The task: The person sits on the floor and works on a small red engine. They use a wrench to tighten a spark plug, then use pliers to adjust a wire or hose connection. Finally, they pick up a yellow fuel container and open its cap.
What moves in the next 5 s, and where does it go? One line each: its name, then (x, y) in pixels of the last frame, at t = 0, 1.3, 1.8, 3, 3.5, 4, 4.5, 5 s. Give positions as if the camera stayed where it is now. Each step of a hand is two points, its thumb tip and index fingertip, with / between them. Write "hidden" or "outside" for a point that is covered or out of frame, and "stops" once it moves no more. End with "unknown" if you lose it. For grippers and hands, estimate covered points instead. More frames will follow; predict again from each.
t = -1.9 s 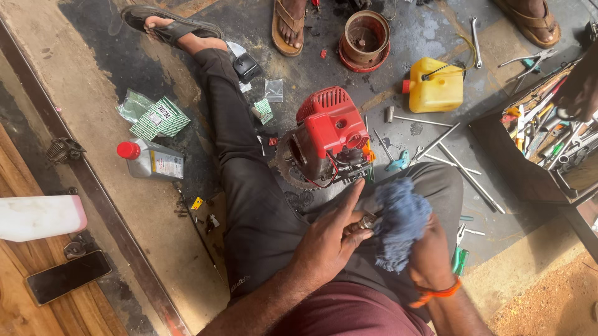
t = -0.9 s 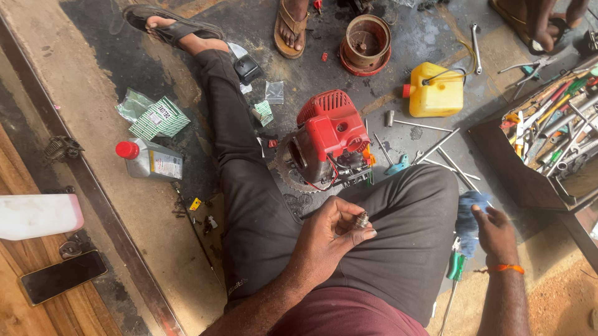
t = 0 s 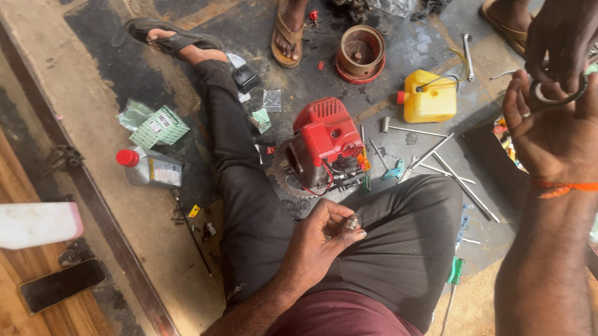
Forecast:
spark plug: (352, 223) (307, 218) (321, 197) (335, 207) (334, 209) (334, 210) (333, 210) (326, 201)
T-handle socket wrench: (413, 130) (388, 122) (429, 199) (394, 216) (421, 199) (385, 217) (412, 202) (416, 145)
left hand: (360, 234)/(349, 217) (314, 221)/(311, 215) (326, 203)/(326, 196) (342, 219)/(333, 201) (341, 219)/(334, 203) (345, 220)/(333, 205) (343, 220)/(332, 205) (327, 208)/(336, 195)
right hand: (596, 84)/(552, 73) (408, 133)/(416, 126) (437, 228)/(441, 211) (426, 238)/(413, 224) (438, 232)/(423, 221) (415, 245)/(404, 235) (433, 228)/(419, 219) (425, 153)/(430, 151)

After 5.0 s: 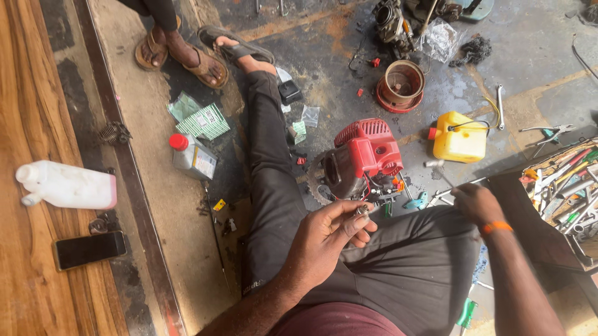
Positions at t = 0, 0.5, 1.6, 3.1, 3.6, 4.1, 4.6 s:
spark plug: (362, 212) (357, 222) hidden (391, 168) (388, 169) (391, 163) hidden
T-handle socket wrench: (446, 179) (429, 161) stops
left hand: (363, 218)/(371, 208) (345, 211)/(376, 218) (385, 199)/(413, 197) (302, 213)/(268, 191) (316, 196)/(292, 175) (386, 157)/(373, 127) (383, 155)/(373, 127)
right hand: (451, 192)/(456, 191) (444, 183)/(448, 184) (451, 268)/(483, 258) (387, 173)/(397, 169) (386, 169)/(401, 172) (393, 174)/(400, 163) (392, 165)/(404, 172)

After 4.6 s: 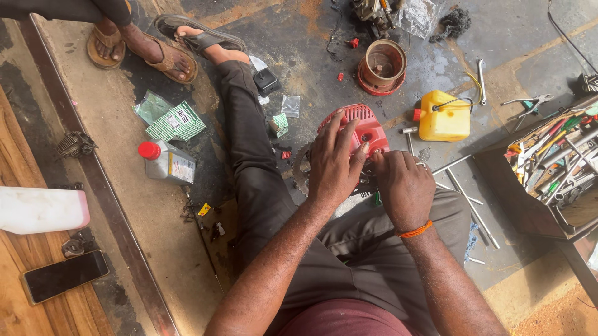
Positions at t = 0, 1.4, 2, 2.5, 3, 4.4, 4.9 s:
T-handle socket wrench: (410, 142) (410, 142) (410, 142) (410, 142) (410, 142) (399, 194) (398, 166)
left hand: (366, 147)/(353, 117) (367, 147)/(356, 120) (366, 148)/(354, 120) (364, 147)/(354, 118) (359, 147)/(347, 117) (357, 142)/(359, 111) (372, 187)/(357, 113)
right hand: (376, 156)/(388, 163) (377, 161)/(387, 163) (376, 163)/(387, 165) (375, 160)/(386, 165) (368, 159)/(376, 164) (436, 212)/(429, 194) (426, 170)/(425, 156)

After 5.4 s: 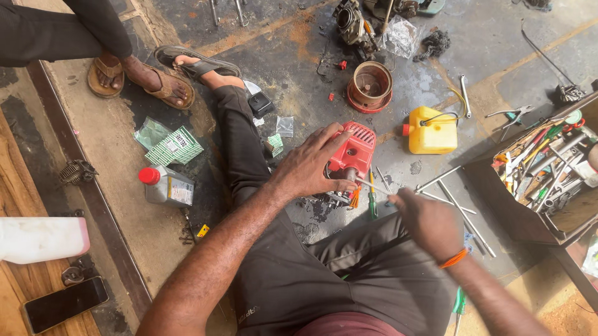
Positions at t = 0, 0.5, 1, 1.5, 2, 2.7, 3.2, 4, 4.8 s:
T-handle socket wrench: (376, 188) (363, 203) (379, 197) (375, 172) (372, 188) (375, 182) (372, 186) (372, 184) (385, 171)
small red engine: (346, 163) (345, 165) (343, 168) (344, 164) (348, 163) (334, 169) (342, 164) (336, 161) (345, 164)
left hand: (351, 192)/(344, 129) (350, 189)/(341, 130) (350, 182)/(341, 128) (349, 194)/(339, 129) (346, 194)/(342, 128) (332, 184)/(348, 130) (342, 185)/(355, 124) (338, 180)/(343, 126) (343, 202)/(347, 136)
right hand: (392, 201)/(404, 201) (374, 214)/(385, 218) (396, 209)/(412, 209) (392, 175)/(415, 173) (382, 199)/(403, 208) (385, 189)/(403, 190) (380, 190)/(401, 192) (384, 193)/(409, 199) (392, 175)/(417, 171)

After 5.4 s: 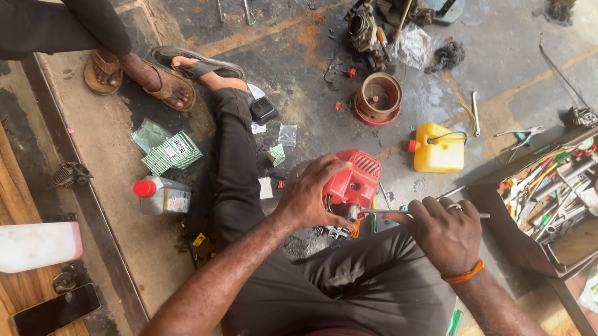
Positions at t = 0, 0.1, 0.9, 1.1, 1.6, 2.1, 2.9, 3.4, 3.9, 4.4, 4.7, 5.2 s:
T-handle socket wrench: (392, 212) (387, 208) (381, 217) (384, 219) (384, 221) (390, 205) (404, 208) (392, 196) (402, 174) (409, 156) (415, 149) (398, 170)
left hand: (351, 230)/(346, 162) (350, 230)/(346, 162) (351, 234)/(347, 161) (348, 232)/(344, 163) (346, 226)/(343, 151) (359, 225)/(361, 157) (366, 225)/(364, 163) (383, 225)/(365, 169) (381, 218)/(360, 164) (363, 212)/(356, 160) (355, 201)/(347, 157) (354, 198)/(348, 159)
right hand: (389, 215)/(422, 219) (387, 212)/(422, 220) (381, 219)/(407, 233) (378, 223)/(401, 238) (381, 222)/(404, 229) (392, 208)/(413, 202) (412, 161)/(425, 105) (385, 119)/(416, 84) (445, 149)/(478, 128) (389, 155)/(380, 170) (404, 156)/(391, 173) (387, 188)/(392, 189)

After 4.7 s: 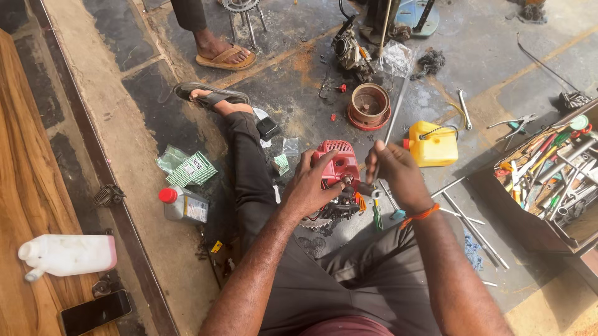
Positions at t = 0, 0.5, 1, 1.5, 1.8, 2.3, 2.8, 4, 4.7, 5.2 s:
spark plug: (347, 181) (347, 181) (347, 181) (347, 172) (347, 173) (343, 171) (336, 170) (336, 170) hidden hidden
black tape roll: hidden hidden hidden hidden hidden hidden hidden hidden (410, 223) (367, 230)
T-handle socket wrench: (388, 135) (395, 172) (373, 170) stops
small red engine: (333, 181) (335, 178) (334, 180) (334, 174) (329, 175) (330, 176) (325, 180) (319, 176) stops
left hand: (344, 190)/(334, 151) (341, 186)/(334, 152) (329, 165)/(312, 141) (325, 168)/(306, 148) (320, 175)/(302, 153) (302, 161)/(309, 157) (263, 201)/(248, 189) (321, 186)/(318, 178) (320, 184)/(317, 176) (335, 212)/(329, 199)
right hand: (382, 145)/(373, 161) (387, 191)/(392, 192) (364, 187)/(363, 174) (352, 184)/(347, 170) (355, 183)/(349, 171) (359, 179)/(353, 168) (409, 228)/(436, 198) (442, 232)/(445, 232) (410, 239)/(419, 224) (357, 251)/(370, 234)

